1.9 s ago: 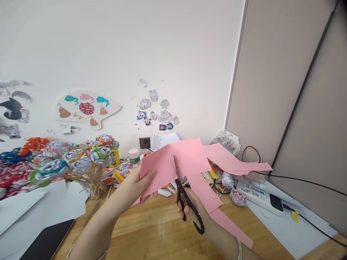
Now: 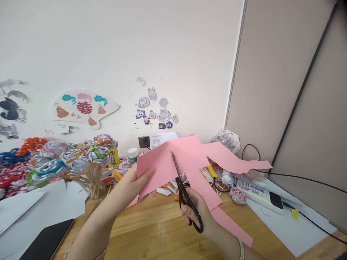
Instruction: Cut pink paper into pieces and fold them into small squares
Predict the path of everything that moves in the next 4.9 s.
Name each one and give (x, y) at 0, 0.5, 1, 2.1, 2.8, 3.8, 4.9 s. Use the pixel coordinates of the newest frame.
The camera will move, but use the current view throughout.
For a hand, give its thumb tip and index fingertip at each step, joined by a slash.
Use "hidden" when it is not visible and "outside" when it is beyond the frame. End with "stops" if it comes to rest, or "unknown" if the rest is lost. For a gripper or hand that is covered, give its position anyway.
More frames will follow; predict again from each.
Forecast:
black-handled scissors: (183, 193) (184, 192) (185, 191) (187, 193) (189, 193) (186, 196) (177, 205)
folded pink paper sheet: (162, 165) (161, 165) (160, 165) (162, 168) (164, 171) (165, 177) (152, 193)
left hand: (159, 171)/(153, 187) (159, 170)/(154, 187) (159, 171)/(153, 189) (160, 170)/(159, 183) (164, 173)/(163, 184) (165, 179)/(163, 187) (153, 196)/(148, 215)
right hand: (180, 206)/(178, 199) (181, 207)/(179, 198) (185, 205)/(179, 197) (184, 203)/(180, 197) (185, 197)/(183, 198) (183, 195)/(181, 202) (175, 201)/(175, 211)

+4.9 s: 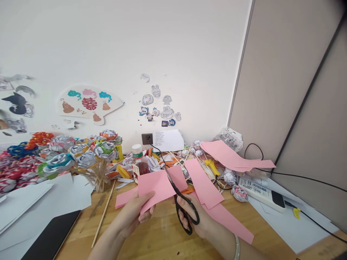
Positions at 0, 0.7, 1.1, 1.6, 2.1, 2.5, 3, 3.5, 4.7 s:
pink paper square: (178, 178) (181, 177) (181, 178) (180, 179) (180, 178) (180, 208) stops
left hand: (157, 190)/(152, 208) (159, 191)/(153, 210) (160, 193)/(153, 211) (160, 193)/(153, 213) (161, 194)/(154, 214) (159, 191)/(152, 212) (159, 192)/(153, 212) (160, 193)/(156, 210) (161, 195)/(158, 211)
right hand: (178, 196)/(178, 206) (178, 196)/(179, 206) (179, 196)/(177, 206) (179, 196)/(176, 206) (179, 196)/(176, 208) (182, 192)/(178, 203) (180, 202)/(175, 205) (180, 203)/(176, 204) (177, 199)/(177, 199)

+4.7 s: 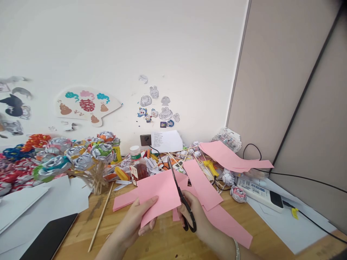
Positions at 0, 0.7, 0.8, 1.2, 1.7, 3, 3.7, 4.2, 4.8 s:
black-handled scissors: (182, 199) (199, 176) (203, 175) (205, 181) (206, 185) stops
folded pink paper sheet: (159, 194) (140, 183) (138, 182) (146, 187) (158, 190) (170, 204) (172, 205) (173, 211) (174, 215)
pink paper square: (177, 214) (177, 214) (177, 214) (177, 214) (185, 211) hidden hidden hidden hidden
left hand: (159, 197)/(156, 214) (144, 184)/(146, 201) (141, 183)/(144, 198) (149, 189)/(148, 195) (166, 196)/(167, 195) (173, 208)/(174, 199) (172, 204)/(177, 205) (172, 207)/(177, 218) (175, 212)/(181, 215)
right hand: (175, 200)/(175, 201) (202, 182)/(201, 170) (208, 180)/(209, 168) (209, 186)/(207, 182) (186, 199)/(183, 191) (180, 204)/(176, 195) unknown

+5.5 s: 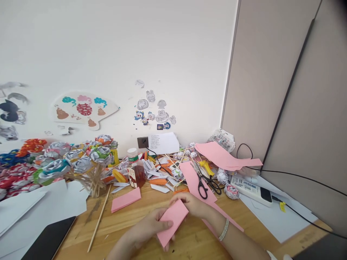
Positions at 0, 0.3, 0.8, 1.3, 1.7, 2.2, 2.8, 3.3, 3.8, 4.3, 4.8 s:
folded pink paper sheet: (172, 222) (170, 215) (170, 215) (167, 217) (169, 213) (171, 199) (175, 213) (177, 208) (176, 208) (178, 205) (178, 205)
left hand: (175, 224)/(178, 220) (173, 213)/(176, 213) (172, 212)/(175, 213) (170, 207)/(175, 216) (172, 212)/(174, 215) (167, 199)/(168, 206) (171, 205)/(168, 215) (172, 208)/(170, 212) (170, 205)/(169, 212) (172, 207)/(171, 207) (173, 206)/(169, 213)
right hand: (175, 207)/(169, 207) (179, 195)/(172, 192) (176, 199)/(171, 193) (173, 199)/(169, 194) (175, 200)/(171, 191) (178, 191)/(176, 184) (174, 204)/(174, 204) (174, 198)/(174, 203) (174, 201)/(175, 205) (176, 199)/(175, 200) (176, 199)/(175, 201)

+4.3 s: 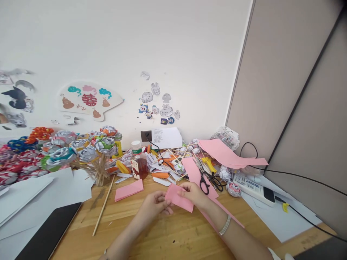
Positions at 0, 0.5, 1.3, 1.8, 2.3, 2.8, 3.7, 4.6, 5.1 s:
folded pink paper sheet: (179, 198) (179, 198) (178, 212) (175, 207) (172, 203) (174, 207) (174, 217) (172, 209) (174, 206)
left hand: (174, 199)/(172, 199) (174, 199)/(170, 205) (171, 199)/(167, 209) (170, 196)/(166, 208) (168, 193)/(164, 205) (170, 198)/(162, 209) (176, 201)/(176, 215) (171, 196)/(177, 207) (173, 196)/(170, 211)
right hand: (177, 192)/(177, 194) (178, 192)/(177, 194) (172, 202)/(174, 207) (175, 196)/(176, 203) (176, 193)/(177, 198) (178, 191)/(179, 194) (175, 197)/(183, 204) (176, 193)/(178, 200) (178, 191)/(185, 199)

